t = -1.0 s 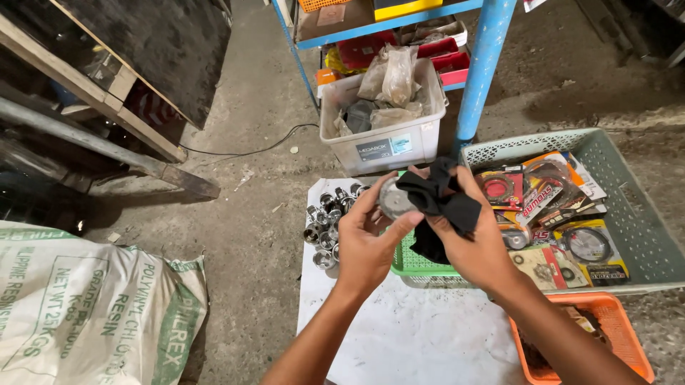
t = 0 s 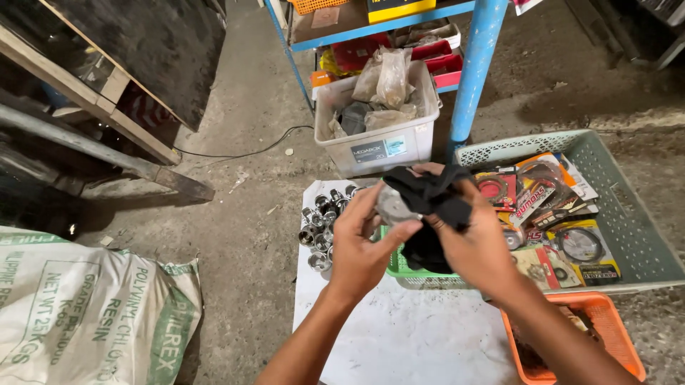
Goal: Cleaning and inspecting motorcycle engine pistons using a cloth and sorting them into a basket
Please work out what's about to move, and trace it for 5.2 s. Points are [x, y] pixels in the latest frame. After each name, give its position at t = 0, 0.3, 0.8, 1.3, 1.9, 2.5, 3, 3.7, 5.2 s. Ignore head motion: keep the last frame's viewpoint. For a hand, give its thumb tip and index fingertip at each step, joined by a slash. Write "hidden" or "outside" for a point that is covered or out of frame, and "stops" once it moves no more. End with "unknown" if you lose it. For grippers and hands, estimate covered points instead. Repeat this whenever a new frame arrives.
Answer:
silver metal piston: [397, 204] [378, 196] [367, 189] [390, 203] [377, 192] [380, 201] [395, 233] [387, 203] [396, 205]
black cloth: [432, 211] [421, 207] [405, 206] [424, 211] [419, 204] [423, 205] [425, 219] [430, 215] [433, 214]
left hand: [426, 228]/[397, 178] [403, 210]/[377, 166] [387, 208]/[366, 168] [416, 232]/[382, 167] [381, 208]/[363, 159] [375, 198]/[368, 166] [409, 236]/[407, 218] [397, 201]/[410, 193] [400, 204]/[391, 189]
right hand: [419, 208]/[418, 175] [405, 216]/[400, 208] [410, 223]/[398, 215] [416, 223]/[420, 214] [409, 217]/[413, 212] [402, 235]/[425, 201] [400, 252]/[412, 208] [407, 222]/[427, 223] [420, 229]/[425, 224]

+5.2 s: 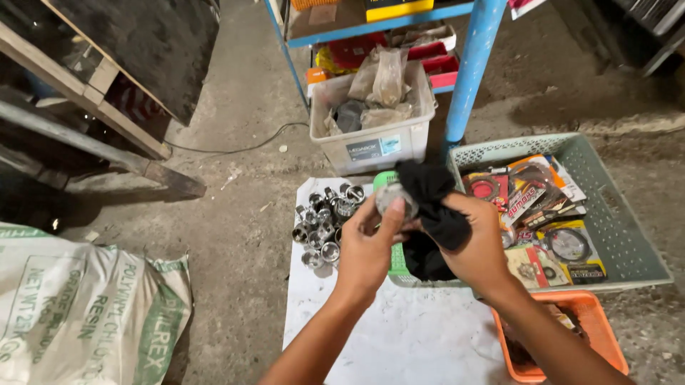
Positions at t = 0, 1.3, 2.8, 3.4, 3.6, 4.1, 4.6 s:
silver metal piston: [395, 203] [387, 201] [384, 203] [403, 219] [400, 218] [388, 214] [365, 211]
black cloth: [431, 213] [427, 216] [422, 232] [433, 244] [424, 237] [428, 226] [400, 268]
left hand: [400, 203]/[390, 187] [390, 204]/[402, 182] [381, 195]/[395, 180] [400, 210]/[413, 202] [398, 207]/[410, 207] [362, 188]/[403, 229] [350, 193]/[370, 199]
right hand: [418, 228]/[423, 223] [419, 217]/[417, 218] [416, 226]/[409, 222] [418, 229]/[415, 202] [407, 227]/[416, 205] [426, 219]/[424, 202] [385, 267]/[388, 220]

